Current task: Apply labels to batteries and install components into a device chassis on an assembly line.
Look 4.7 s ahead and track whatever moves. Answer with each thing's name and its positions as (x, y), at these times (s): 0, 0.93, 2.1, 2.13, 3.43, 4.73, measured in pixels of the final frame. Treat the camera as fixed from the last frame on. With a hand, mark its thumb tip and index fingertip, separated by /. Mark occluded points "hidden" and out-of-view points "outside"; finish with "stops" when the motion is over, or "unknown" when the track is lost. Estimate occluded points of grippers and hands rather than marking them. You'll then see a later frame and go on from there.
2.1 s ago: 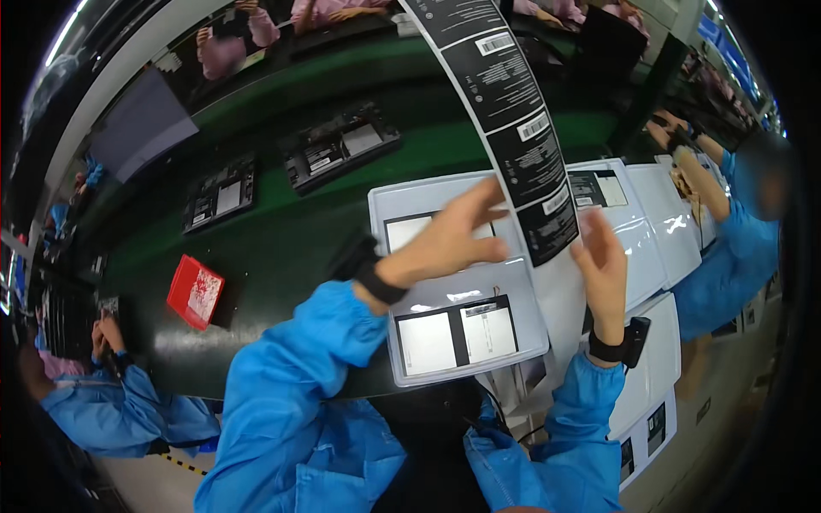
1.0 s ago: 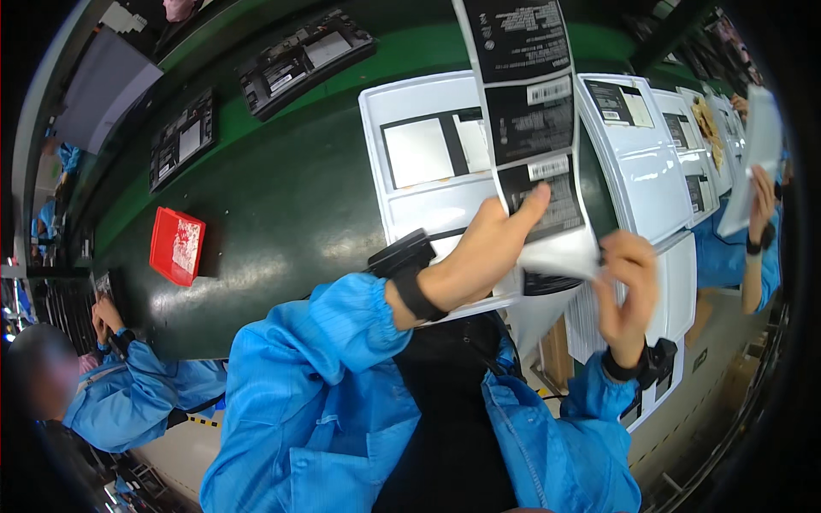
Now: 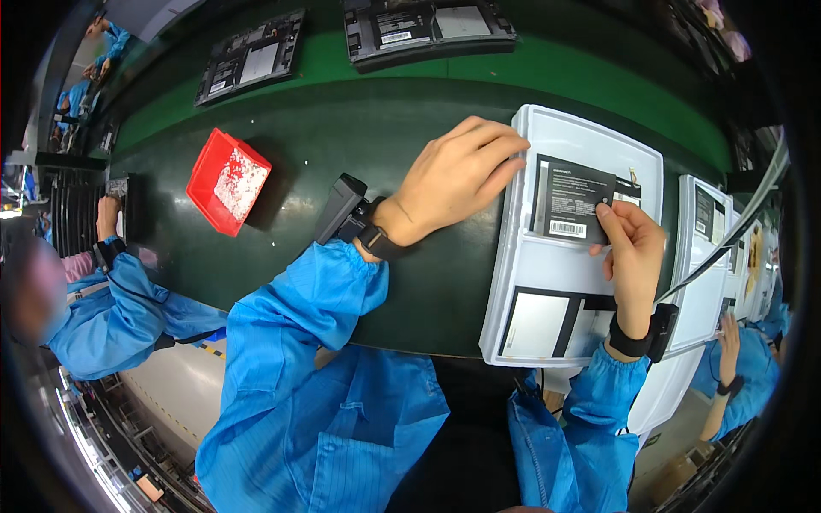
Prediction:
long label backing strip: (750, 212) (750, 212) (686, 278) (686, 278) (699, 254) (699, 254)
black barcode label: (577, 203) (570, 187) (575, 203) stops
black barcode label: hidden hidden (651, 341) (651, 341) (544, 342) (541, 316)
black barcode label: hidden hidden (688, 274) (688, 275) (715, 247) (715, 247)
black barcode label: hidden hidden (739, 241) (739, 239) (752, 225) (752, 225)
left hand: (515, 166)/(523, 147) (572, 287)/(598, 221) (685, 319)/(690, 306) (686, 318)/(690, 304) (539, 337)/(551, 316) (507, 344)/(530, 319)
right hand: (602, 208)/(598, 208) (692, 374)/(696, 355) (685, 335)/(693, 336) (684, 334)/(692, 336) (586, 373)/(593, 348) (599, 323)/(602, 315)

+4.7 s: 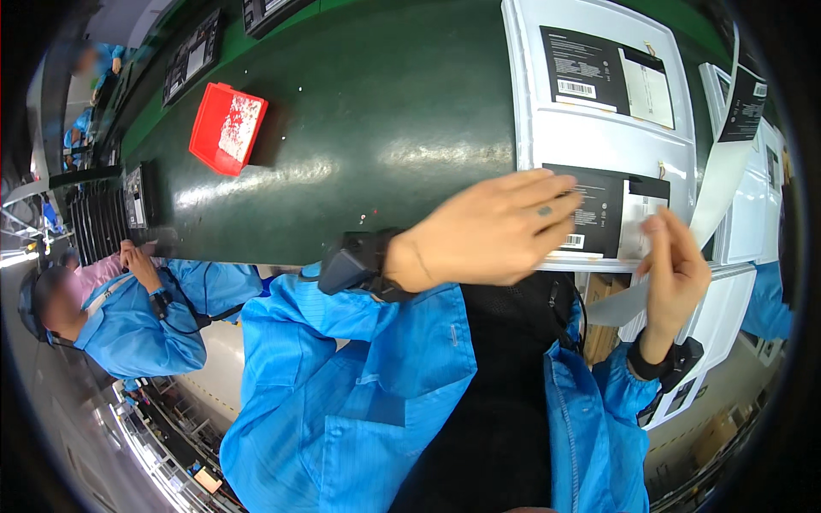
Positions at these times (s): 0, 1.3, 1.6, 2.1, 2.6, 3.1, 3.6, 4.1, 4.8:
long label backing strip: (736, 128) (736, 128) (736, 128) (727, 124) (706, 136) (707, 121) hidden hidden hidden
white tray with two batteries: (608, 128) (507, 112) (406, 146) (412, 133) stops
black barcode label: (584, 69) (472, 37) (354, 105) (358, 98) stops
black barcode label: (580, 212) (436, 206) (349, 227) hidden hidden hidden hidden (362, 205) (362, 205)
black barcode label: (744, 105) (744, 105) (744, 105) (706, 250) (679, 276) (708, 292) (630, 124) (576, 75) (574, 68)
black barcode label: hidden hidden hidden (728, 171) (700, 216) (701, 188) (740, 174) hidden hidden
black barcode label: hidden hidden hidden (719, 45) (694, 118) (709, 107) (757, 128) hidden hidden
left hand: (546, 251)/(567, 216) (388, 126)/(372, 93) (311, 162)/(303, 139) (664, 277)/(698, 176) (705, 228)/(710, 228) (702, 199)/(696, 199) (614, 157)/(611, 156) (498, 43)/(502, 23) (550, 126)/(566, 81)
right hand: (647, 223)/(649, 215) (652, 202)/(660, 171) (761, 186)/(765, 169) (657, 307)/(662, 286) (698, 269)/(708, 260) (731, 316)/(735, 313) (669, 199)/(678, 175) (614, 87)/(611, 93) (649, 122)/(644, 116)

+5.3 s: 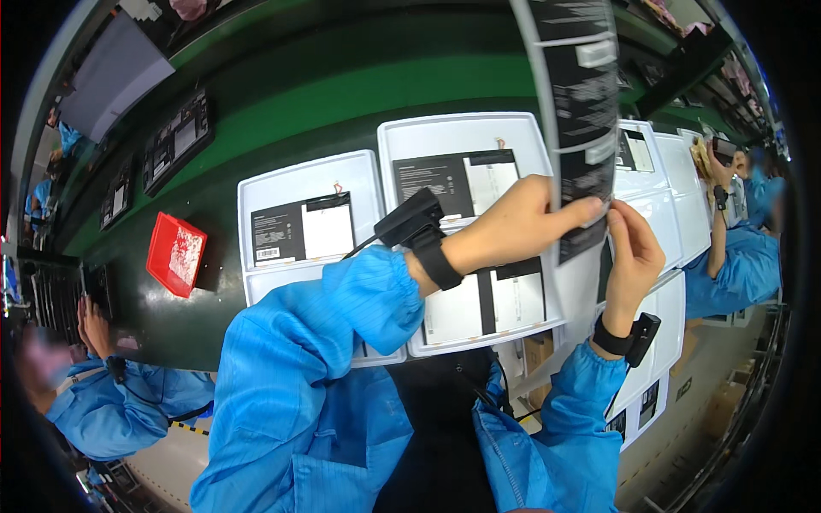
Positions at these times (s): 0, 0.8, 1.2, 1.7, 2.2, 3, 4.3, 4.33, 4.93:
long label backing strip: (581, 141) (546, 122) (508, 119) (536, 190) (536, 190) (536, 190) (536, 190) (536, 190) (589, 126)
white tray with two batteries: (470, 231) (470, 231) (470, 231) (470, 231) (470, 231) (470, 231) (318, 269) (322, 269) (315, 254)
black barcode label: (427, 185) (427, 185) (427, 185) (427, 185) (427, 185) (427, 185) (267, 239) (272, 240) (263, 231)
black barcode label: (584, 228) (608, 278) (625, 385) (428, 349) (460, 304) (450, 304) (290, 340) (292, 340) (276, 330)
black barcode label: (586, 173) (549, 161) (506, 153) (608, 164) (608, 164) (608, 164) (608, 164) (608, 164) (591, 195)
black barcode label: (581, 90) (537, 83) (498, 73) (606, 103) (606, 103) (606, 103) (606, 103) (606, 103) (592, 119)
black barcode label: hidden outside outside hidden hidden hidden hidden hidden (576, 23)
left hand: (595, 217)/(596, 197) (566, 200)/(570, 192) (507, 252)/(495, 204) (405, 349)/(412, 337) (383, 312)/(387, 283) (422, 326)/(435, 306) (251, 301)/(242, 281) (254, 300)/(244, 279) (365, 326)/(349, 285)
right hand: (614, 216)/(617, 201) (628, 295)/(644, 296) (660, 394)/(657, 384) (463, 360)/(474, 335) (505, 304)/(503, 305) (538, 296)/(542, 285) (415, 305)/(414, 283) (422, 300)/(420, 280) (608, 237)/(610, 230)

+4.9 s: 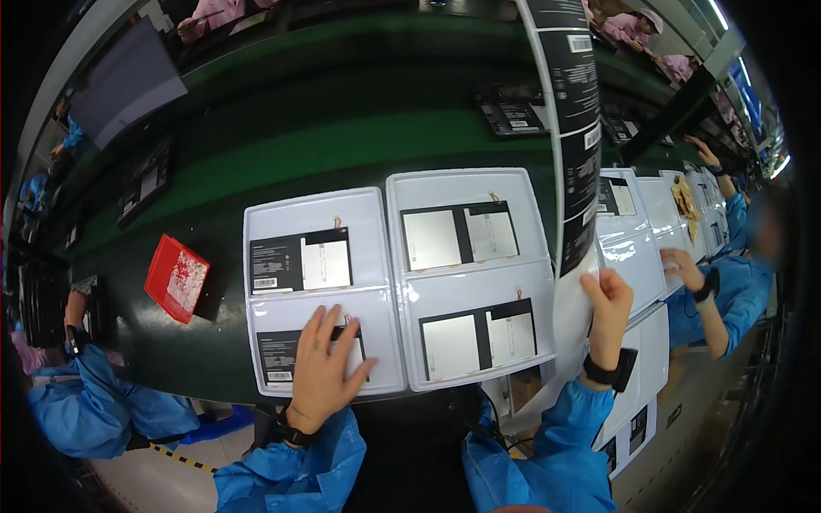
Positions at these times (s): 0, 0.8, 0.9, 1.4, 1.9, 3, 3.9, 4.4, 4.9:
long label backing strip: (577, 180) (539, 270) (544, 267) (542, 244) (586, 187) (586, 187) (553, 199) (554, 209) (543, 186)
black barcode label: (280, 359) (287, 341) stops
black barcode label: (577, 241) (547, 371) (544, 373) (645, 428) (440, 321) (437, 230) stops
black barcode label: (580, 173) (544, 336) (545, 335) (540, 301) (560, 287) (560, 287) (552, 309) (548, 325) (711, 311)
black barcode label: (571, 83) (537, 262) (543, 265) (543, 241) hidden (567, 241) (552, 257) (551, 278) (542, 219)
black barcode label: hidden (528, 181) (541, 181) (545, 164) hidden (581, 191) (552, 186) (551, 205) (549, 165)
left hand: (365, 361)/(353, 321) (543, 338)/(558, 339) (544, 346)/(555, 344) (549, 334)/(546, 337) (417, 326)/(417, 323) (394, 240)/(415, 228) (551, 258)/(563, 270) (556, 297)/(567, 299) (552, 310)/(523, 252)
right hand: (593, 278)/(594, 272) (567, 363)/(577, 355) (566, 363)/(575, 356) (650, 425)/(655, 408) (493, 322)/(497, 297) (463, 229)/(469, 229) (576, 285)/(581, 277) (579, 312)/(585, 302) (701, 345)/(708, 327)

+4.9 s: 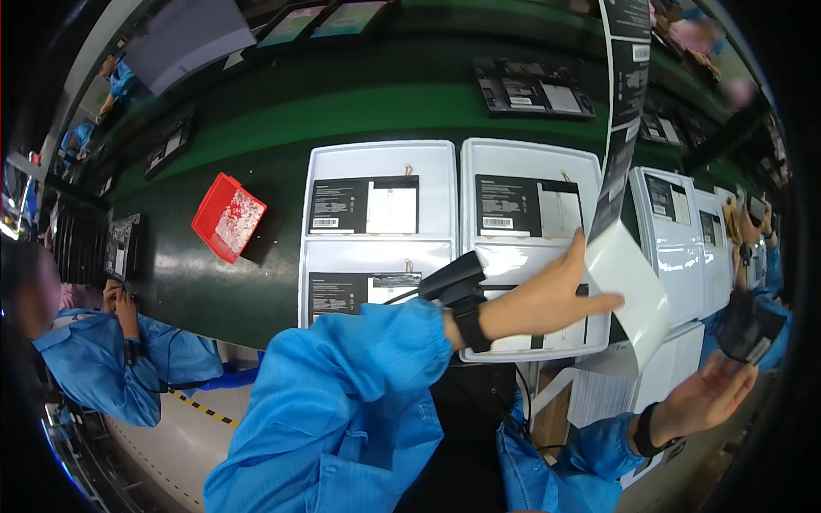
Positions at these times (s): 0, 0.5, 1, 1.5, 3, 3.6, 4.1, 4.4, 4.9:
long label backing strip: (618, 167) (609, 220) (609, 220) (609, 220) (609, 220) (638, 237) (612, 248) (602, 251) (599, 260)
white tray with two batteries: (534, 249) (534, 249) (534, 249) (534, 249) (377, 246) (379, 235) stops
black barcode label: (504, 206) (504, 206) (504, 206) (504, 206) (335, 204) stops
black barcode label: (748, 328) (497, 352) (520, 315) (512, 315) (335, 306) (343, 302) (355, 296) stops
black barcode label: (608, 205) (637, 219) (637, 219) (637, 219) (637, 219) (620, 313) (599, 351) (592, 357) (593, 364)
black barcode label: (621, 151) (647, 162) (647, 162) (647, 162) (647, 162) (640, 242) (603, 311) (594, 320) (593, 332)
left hand: (609, 298)/(586, 236) (482, 345)/(463, 358) (452, 315)/(465, 291) (462, 322)/(487, 305) (306, 254)/(297, 232) (529, 331)/(544, 251) (604, 330)/(608, 320) (596, 341)/(605, 330) (588, 363)/(601, 349)
right hand: (734, 362)/(742, 345) (534, 348)/(538, 324) (550, 315)/(545, 319) (543, 320)/(540, 320) (555, 281)/(556, 269) (589, 368)/(595, 349) (604, 356)/(619, 346) (604, 353)/(615, 345) (601, 367)/(617, 361)

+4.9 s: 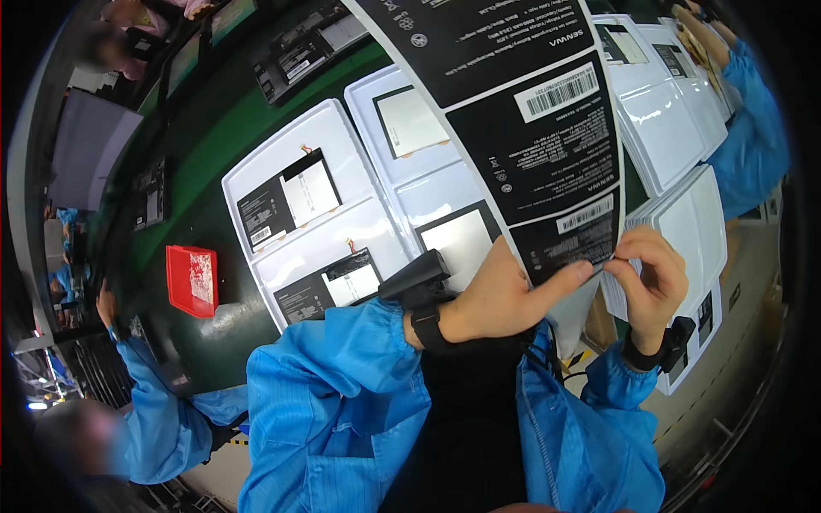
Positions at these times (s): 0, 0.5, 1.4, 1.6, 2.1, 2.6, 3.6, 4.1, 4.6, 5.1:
long label backing strip: (539, 147) (539, 134) (519, 6) (519, 6) (519, 6) (519, 6) (530, 86) (508, 105) (518, 119) (473, 82)
black barcode label: (584, 276) (587, 279) (418, 173) (432, 108) (419, 113) (417, 114) (409, 126) stops
black barcode label: (568, 237) (571, 223) (518, 109) (518, 109) (518, 109) (518, 109) (554, 177) (533, 198) (541, 219) (548, 187)
left hand: (580, 274)/(593, 249) (582, 253)/(588, 232) (383, 197)/(387, 175) (362, 149)/(365, 122) (372, 157)/(385, 134) (375, 162)/(398, 131) (547, 124)/(560, 127) (534, 129)/(545, 116) (538, 140)/(552, 121) (504, 209)/(516, 170)
right hand: (604, 267)/(620, 255) (613, 279)/(629, 272) (454, 165)/(457, 151) (452, 97)/(460, 109) (450, 98)/(458, 107) (448, 103)/(459, 105) (595, 152)/(598, 139) (583, 147)/(586, 126) (597, 168)/(603, 162) (630, 227)/(612, 217)

